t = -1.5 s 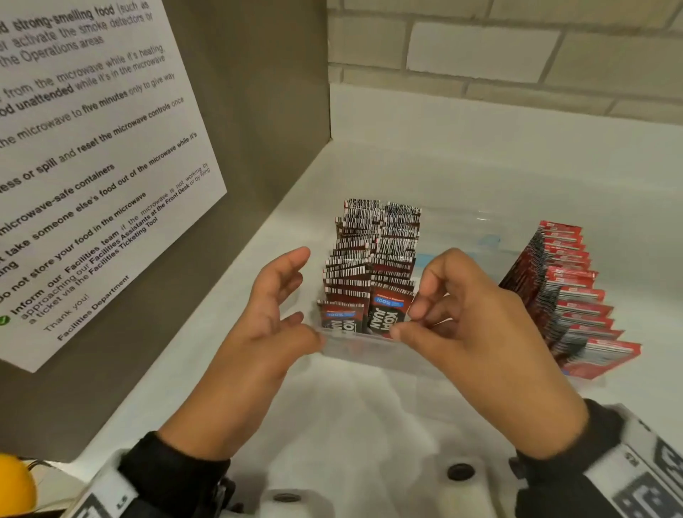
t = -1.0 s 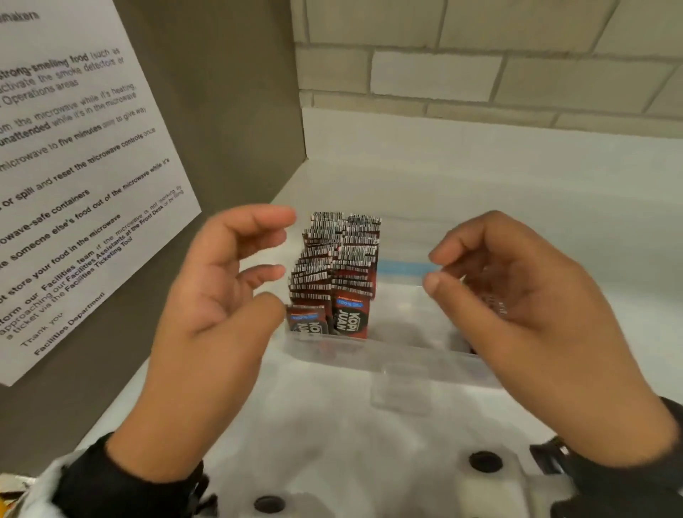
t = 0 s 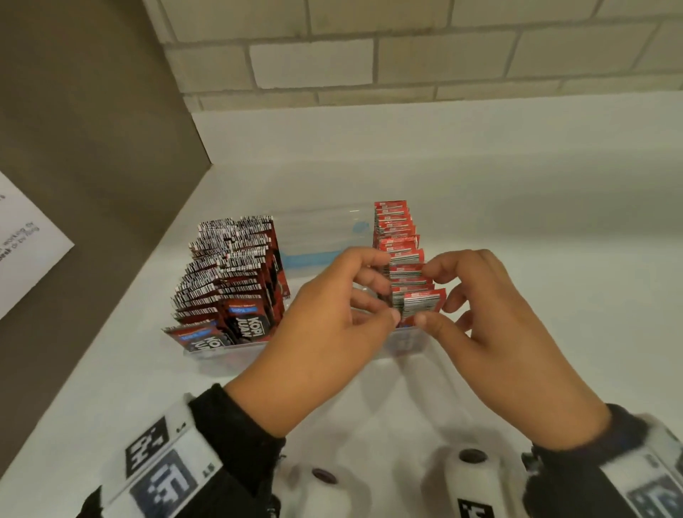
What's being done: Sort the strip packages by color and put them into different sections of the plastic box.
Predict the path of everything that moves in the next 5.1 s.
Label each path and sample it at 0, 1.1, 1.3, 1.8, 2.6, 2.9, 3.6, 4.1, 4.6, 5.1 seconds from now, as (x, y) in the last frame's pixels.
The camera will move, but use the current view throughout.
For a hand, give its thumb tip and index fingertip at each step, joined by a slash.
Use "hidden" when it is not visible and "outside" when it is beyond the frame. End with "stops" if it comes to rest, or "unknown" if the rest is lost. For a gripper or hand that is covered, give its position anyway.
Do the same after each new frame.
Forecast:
red Kopi Juan coffee sachet: (420, 310) (454, 249) (365, 206) (252, 156) (249, 183) (265, 156) (237, 282) (238, 327) (232, 326) (232, 326)
red Kopi Juan coffee sachet: hidden (423, 251) (328, 221) (203, 153) (176, 186) (100, 119) (4, 197) (42, 233) (100, 213) (113, 139)
red Kopi Juan coffee sachet: hidden (403, 250) (304, 235) hidden hidden (41, 125) outside (1, 247) (60, 236) (95, 196)
left hand: (403, 312)/(406, 259) (341, 256)/(376, 225) (334, 204)/(376, 171) (266, 190)/(274, 117) (222, 243)/(237, 184) (148, 166)/(155, 158) (47, 212)/(52, 216) (66, 246)/(79, 225) (108, 242)/(128, 208) (93, 160)/(143, 146)
right hand: (411, 317)/(417, 287) (489, 210)/(485, 193) (376, 187)/(382, 132) (261, 228)/(267, 164) (239, 113)/outside (290, 139)/(309, 101) (240, 259)/(240, 257) (248, 324)/(253, 324) (205, 283)/(251, 257) (130, 221)/(98, 156)

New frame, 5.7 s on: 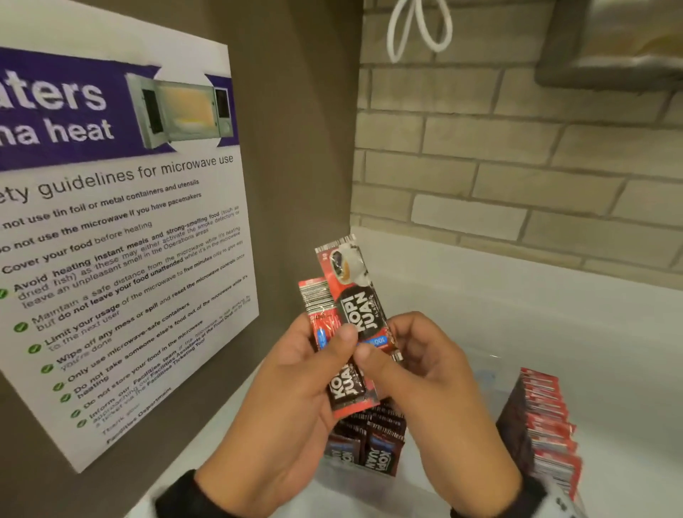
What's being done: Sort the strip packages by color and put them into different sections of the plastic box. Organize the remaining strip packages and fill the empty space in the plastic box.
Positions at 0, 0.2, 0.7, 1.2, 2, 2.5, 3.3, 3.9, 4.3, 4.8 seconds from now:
red Kopi Juan coffee sachet: (359, 301) (369, 290) (488, 356) (394, 446) (385, 457) stops
red Kopi Juan coffee sachet: (333, 345) (336, 337) (225, 352) (274, 384) (276, 363) (390, 346) (439, 356) (477, 346) (443, 381) (428, 386)
left hand: (357, 332)/(374, 312) (357, 324)/(371, 296) (244, 329)/(253, 323) (308, 383)/(303, 357) (291, 351)/(303, 324) (391, 407)/(391, 359) (341, 361)/(341, 316) outside/(326, 373) outside/(344, 399) outside/(344, 411)
right hand: (347, 355)/(365, 354) (372, 336)/(372, 334) (565, 372)/(540, 368) (404, 439)/(382, 425) (371, 433)/(352, 425) (406, 327)/(397, 318) (459, 331)/(457, 328) (493, 310)/(488, 309) (451, 348)/(451, 343) (432, 352)/(431, 347)

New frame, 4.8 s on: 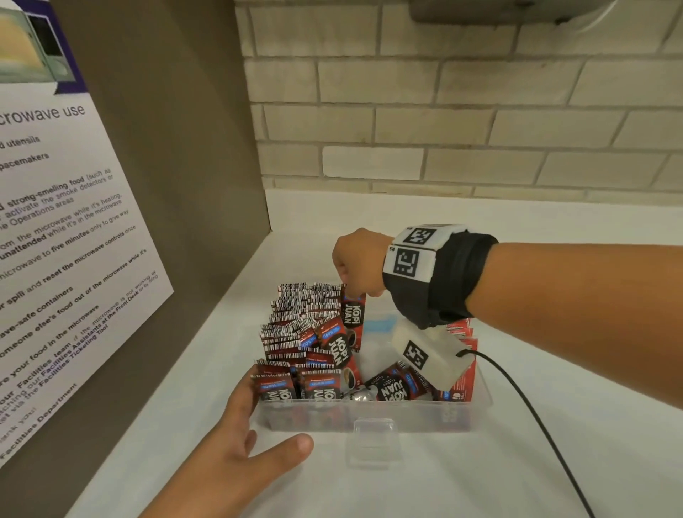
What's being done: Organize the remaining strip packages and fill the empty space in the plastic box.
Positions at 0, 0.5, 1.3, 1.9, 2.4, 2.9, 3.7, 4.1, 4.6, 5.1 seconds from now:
red Kopi Juan coffee sachet: (388, 386) (388, 386) (388, 386) (388, 386) (372, 379) (338, 344) hidden hidden hidden hidden
red Kopi Juan coffee sachet: (338, 348) (338, 348) (338, 348) (338, 348) (338, 348) (338, 348) (333, 331) (334, 338) (312, 336) (315, 345)
left hand: (302, 455)/(277, 357) (300, 457)/(274, 359) (301, 454)/(259, 340) (298, 446)/(279, 342) (260, 432)/(258, 333) (280, 413)/(278, 320) (286, 423)/(283, 319) (279, 425)/(276, 319) (282, 418)/(277, 317) (280, 423)/(279, 322)
right hand: (354, 287)/(352, 284) (353, 279)/(346, 274) (374, 269)/(360, 261) (388, 377)/(398, 377) (385, 383)/(390, 361) (334, 364)/(338, 330) (323, 336)/(324, 316) (330, 344)/(327, 328) (322, 327)/(312, 317) (381, 357)/(361, 352)

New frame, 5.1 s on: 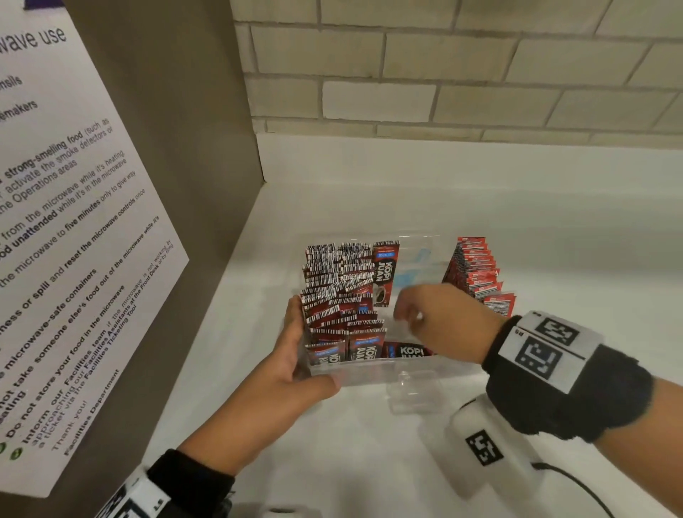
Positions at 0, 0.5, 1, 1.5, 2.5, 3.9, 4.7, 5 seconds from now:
red Kopi Juan coffee sachet: (410, 350) (415, 342) (421, 333) (371, 290) (371, 307) hidden hidden hidden
left hand: (336, 386)/(316, 287) (343, 385)/(323, 285) (341, 378)/(322, 284) (342, 383)/(333, 296) (318, 363)/(300, 277) (312, 305)/(325, 270) (354, 323)/(385, 277) (413, 331)/(443, 287)
right hand: (414, 313)/(391, 309) (399, 340)/(398, 334) (405, 318)/(406, 313) (382, 295)/(383, 296) (397, 306)/(389, 295) (447, 297)/(424, 285) (514, 272)/(512, 243) (495, 305)/(469, 274)

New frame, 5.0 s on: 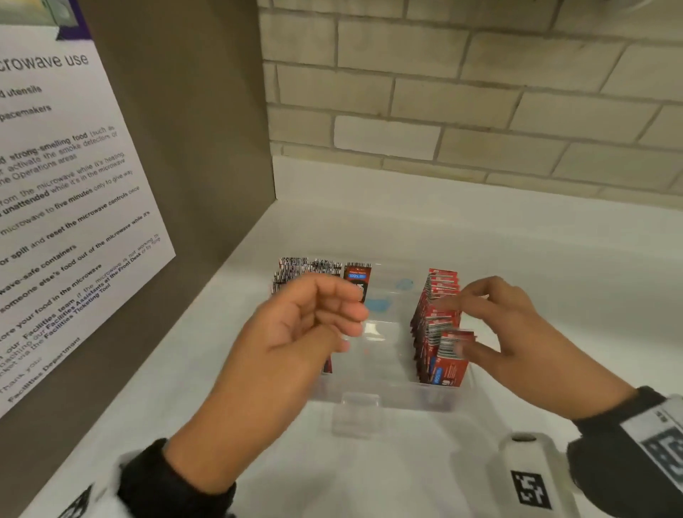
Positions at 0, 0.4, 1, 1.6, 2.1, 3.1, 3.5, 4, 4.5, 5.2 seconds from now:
red Kopi Juan coffee sachet: (451, 359) (456, 363) (431, 307) (392, 249) (352, 221) (359, 298) stops
red Kopi Juan coffee sachet: hidden hidden hidden (365, 247) (325, 211) (146, 253) (150, 271) (170, 285) (199, 306) (341, 234)
red Kopi Juan coffee sachet: hidden hidden hidden (342, 248) (299, 219) (109, 259) (116, 278) (139, 286) (181, 294) (308, 253)
left hand: (332, 341)/(365, 303) (425, 354)/(430, 300) (424, 327)/(443, 292) (386, 276)/(391, 247) (356, 234)/(361, 211) (173, 255)/(184, 242) (174, 274)/(180, 253) (193, 284)/(202, 265) (227, 303)/(241, 288) (326, 252)/(346, 226)
right hand: (449, 339)/(424, 304) (455, 360)/(443, 338) (437, 268)/(431, 251) (389, 293)/(402, 272) (387, 276)/(400, 230) (382, 272)/(368, 271) (370, 283)/(373, 272) (375, 270)/(381, 265) (368, 271)/(368, 243) (331, 269)/(351, 262)

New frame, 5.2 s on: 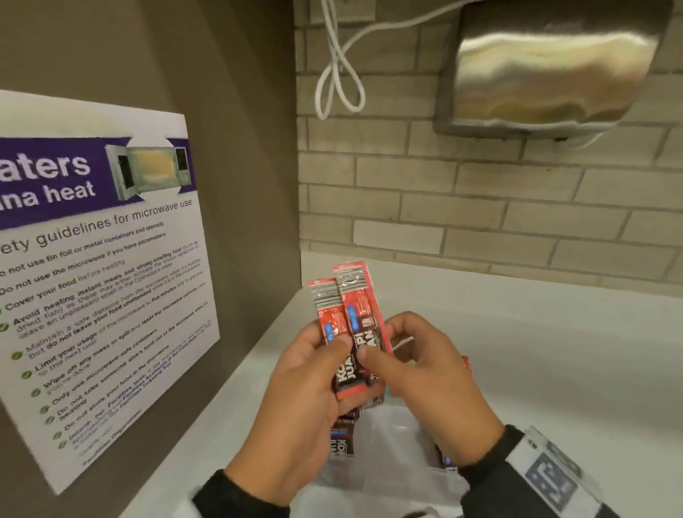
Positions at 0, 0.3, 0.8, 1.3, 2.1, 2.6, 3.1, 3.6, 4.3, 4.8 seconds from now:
red Kopi Juan coffee sachet: (364, 323) (389, 333) (368, 335) (394, 302) (370, 382) stops
red Kopi Juan coffee sachet: (336, 336) (351, 326) (298, 338) (296, 352) (240, 376) (262, 381) (307, 330) (358, 297) (368, 312) (399, 359)
red Kopi Juan coffee sachet: hidden (341, 277) (267, 328) (269, 343) (218, 367) (242, 370) (277, 328) (321, 322) (303, 326) (253, 332)
left hand: (350, 335)/(366, 315) (370, 331)/(376, 303) (316, 340)/(308, 314) (315, 357)/(306, 321) (255, 382)/(254, 347) (279, 391)/(282, 361) (315, 359)/(317, 316) (341, 335)/(344, 302) (322, 315)/(324, 298) (268, 328)/(270, 324)
right hand: (355, 350)/(371, 344) (383, 379)/(391, 372) (401, 327)/(387, 318) (408, 268)/(409, 254) (398, 353)/(390, 351) (395, 360)/(396, 335) (309, 361)/(322, 343) (368, 342)/(365, 320) (410, 314)/(405, 301) (420, 330)/(414, 329)

